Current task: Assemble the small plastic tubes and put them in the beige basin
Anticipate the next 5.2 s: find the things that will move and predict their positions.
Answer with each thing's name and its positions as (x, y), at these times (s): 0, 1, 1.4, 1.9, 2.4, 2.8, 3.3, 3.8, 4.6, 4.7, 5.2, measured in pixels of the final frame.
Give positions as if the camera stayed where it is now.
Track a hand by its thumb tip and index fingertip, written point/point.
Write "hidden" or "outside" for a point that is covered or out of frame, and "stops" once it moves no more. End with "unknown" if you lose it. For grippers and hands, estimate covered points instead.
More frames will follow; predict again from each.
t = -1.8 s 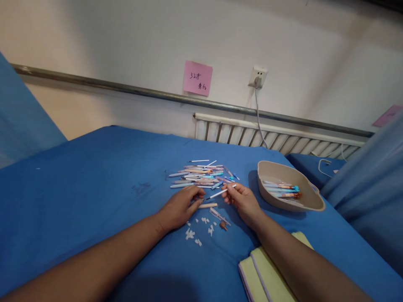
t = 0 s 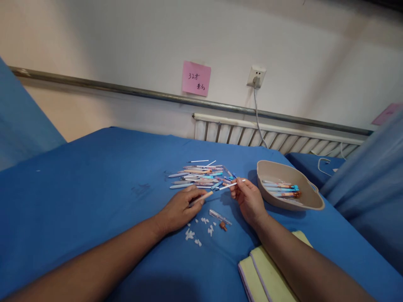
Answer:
peach pen barrel: (203, 197) (201, 199) (201, 192) (200, 199) (192, 205) stops
white refill with blue tip: (228, 186) (215, 197) (221, 188) (229, 185) (226, 187) (226, 188) (225, 189) (224, 190) (224, 191) (223, 191) (220, 198)
translucent gray pen barrel: hidden hidden (199, 203) (199, 203) (199, 203) (198, 202) (201, 197) (201, 198) (180, 179) (175, 175) (176, 181)
left hand: (203, 201)/(212, 197) (204, 202)/(208, 201) (202, 194)/(203, 195) (199, 199)/(201, 194) (198, 206)/(195, 207) (201, 204)/(204, 194) (204, 199)/(207, 186) (205, 200)/(205, 191) (183, 177)/(181, 171) (177, 172)/(173, 170) (186, 182)/(180, 182)
right hand: (239, 180)/(233, 183) (221, 194)/(217, 208) (234, 181)/(226, 188) (242, 176)/(235, 182) (239, 178)/(232, 185) (239, 178)/(232, 184) (238, 178)/(231, 185) (238, 178)/(229, 185) (238, 178)/(229, 186) (236, 179)/(228, 186) (220, 198)/(219, 201)

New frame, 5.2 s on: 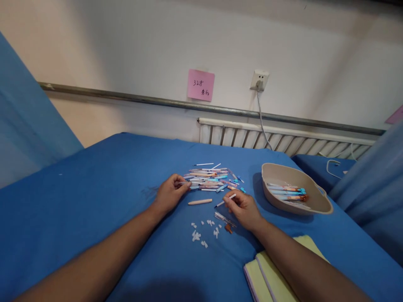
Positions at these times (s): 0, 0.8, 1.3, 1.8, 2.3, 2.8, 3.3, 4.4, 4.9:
white refill with blue tip: (225, 200) (221, 201) (209, 190) (206, 189) (205, 191) (202, 189) (202, 189) (204, 191) (204, 192)
translucent gray pen barrel: (183, 183) (184, 202) (175, 181) (174, 184) (175, 185) (175, 185) (170, 180) (181, 187) (183, 188)
left hand: (192, 184)/(187, 185) (187, 201)/(182, 204) (175, 182)/(175, 182) (175, 184)/(176, 185) (176, 185)/(177, 185) (175, 184)/(176, 185) (173, 184)/(175, 184) (183, 191)/(188, 190) (184, 192)/(189, 192)
right hand: (225, 200)/(225, 203) (225, 203)/(219, 204) (214, 193)/(208, 190) (210, 192)/(206, 192) (209, 192)/(204, 192) (204, 191)/(200, 191) (205, 191)/(201, 190) (208, 192)/(205, 193) (209, 193)/(206, 194)

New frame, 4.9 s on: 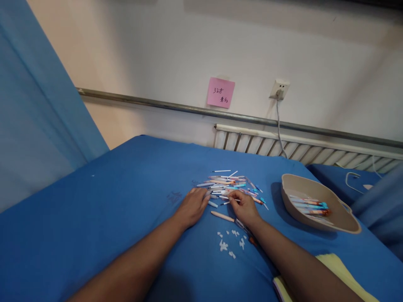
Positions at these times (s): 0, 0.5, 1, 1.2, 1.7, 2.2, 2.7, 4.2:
white refill with blue tip: (227, 198) (227, 198) (226, 197) (224, 197) (227, 194) (242, 209) (240, 211) (245, 228)
translucent gray pen barrel: (208, 193) (206, 192) (208, 192) (208, 192) (204, 190) (214, 202) (222, 209) (234, 231)
left hand: (211, 197)/(213, 197) (209, 194)/(210, 196) (211, 195)/(211, 198) (211, 195)/(211, 198) (207, 191)/(211, 190) (222, 206)/(223, 204) (227, 213)/(230, 212) (240, 236)/(238, 243)
right hand: (232, 199)/(229, 199) (232, 198)/(230, 200) (230, 198)/(228, 199) (228, 198)/(225, 199) (229, 194)/(228, 196) (250, 210)/(247, 211) (252, 214)/(248, 214) (252, 237)/(239, 212)

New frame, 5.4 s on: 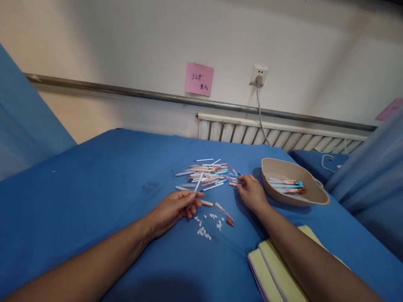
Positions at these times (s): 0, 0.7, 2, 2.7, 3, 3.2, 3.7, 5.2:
white refill with blue tip: (199, 181) (200, 183) (210, 194) (214, 199) hidden hidden hidden hidden
translucent gray pen barrel: (195, 191) (196, 191) (201, 201) (201, 206) (202, 206) (200, 208) (201, 210) (204, 201)
clear patterned pen tube: (224, 211) (224, 211) (225, 196) (233, 187) (228, 193) (222, 201) (223, 203) (224, 199)
left hand: (197, 194)/(204, 197) (198, 194)/(203, 197) (205, 207)/(209, 204) (205, 211)/(211, 208) (205, 211)/(211, 209) (204, 211)/(212, 207) (205, 212)/(214, 209) (200, 199)/(203, 196)
right hand: (239, 185)/(237, 180) (226, 202)/(226, 198) (223, 197)/(221, 197) (236, 183)/(236, 190) (231, 188)/(231, 192) (221, 201)/(222, 201) (221, 206)/(219, 206) (222, 200)/(221, 201)

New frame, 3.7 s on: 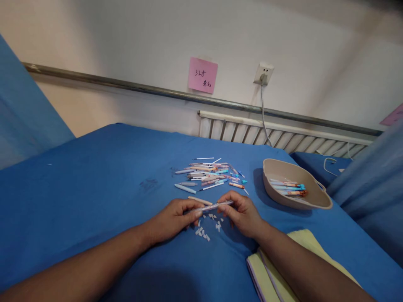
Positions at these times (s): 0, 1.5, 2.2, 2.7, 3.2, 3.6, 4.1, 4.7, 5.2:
translucent gray pen barrel: (200, 210) (203, 201) (197, 203) (272, 163) (277, 183) hidden hidden hidden hidden
clear patterned pen tube: (222, 204) (224, 199) (217, 202) (293, 172) (293, 186) hidden hidden hidden hidden
left hand: (204, 212)/(213, 209) (200, 198)/(202, 196) (204, 207)/(202, 203) (203, 205)/(202, 199) (201, 201)/(201, 198) (193, 194)/(194, 190) (187, 185)/(186, 182) (189, 187)/(190, 184) (182, 180)/(181, 176)
right hand: (220, 206)/(219, 207) (222, 200)/(221, 201) (218, 207)/(215, 202) (291, 177)/(287, 173) (295, 185)/(292, 183) (232, 185)/(227, 184) (243, 178)/(240, 177) (221, 195)/(212, 186) (220, 197)/(212, 188)

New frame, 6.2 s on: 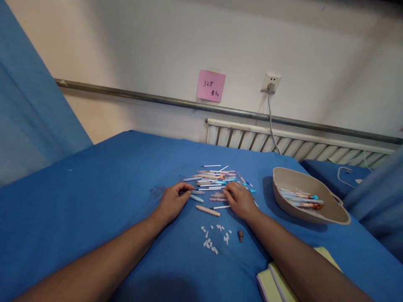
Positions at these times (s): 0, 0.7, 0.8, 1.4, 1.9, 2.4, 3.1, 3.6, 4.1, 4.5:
peach pen barrel: (208, 211) (208, 211) (208, 211) (210, 212) (203, 196) (203, 196) (206, 204) (209, 218) (214, 226) (210, 207)
white refill with dark tip: hidden hidden hidden (238, 189) (227, 199) (227, 200) (228, 206) (228, 222) (232, 225) (220, 197)
left hand: (192, 191)/(195, 190) (193, 193)/(195, 191) (192, 193)/(195, 191) (208, 216)/(212, 215) (201, 199)/(204, 196) (201, 199)/(203, 196) (206, 207)/(207, 202) (215, 222)/(214, 221) (219, 230)/(223, 231) (212, 215)/(213, 214)
right hand: (225, 191)/(224, 194) (222, 189)/(221, 189) (222, 189)/(221, 189) (238, 201)/(237, 199) (237, 205)/(235, 207) (238, 206)/(234, 206) (237, 207)/(233, 208) (232, 227)/(221, 207) (247, 237)/(224, 209) (247, 195)/(245, 190)

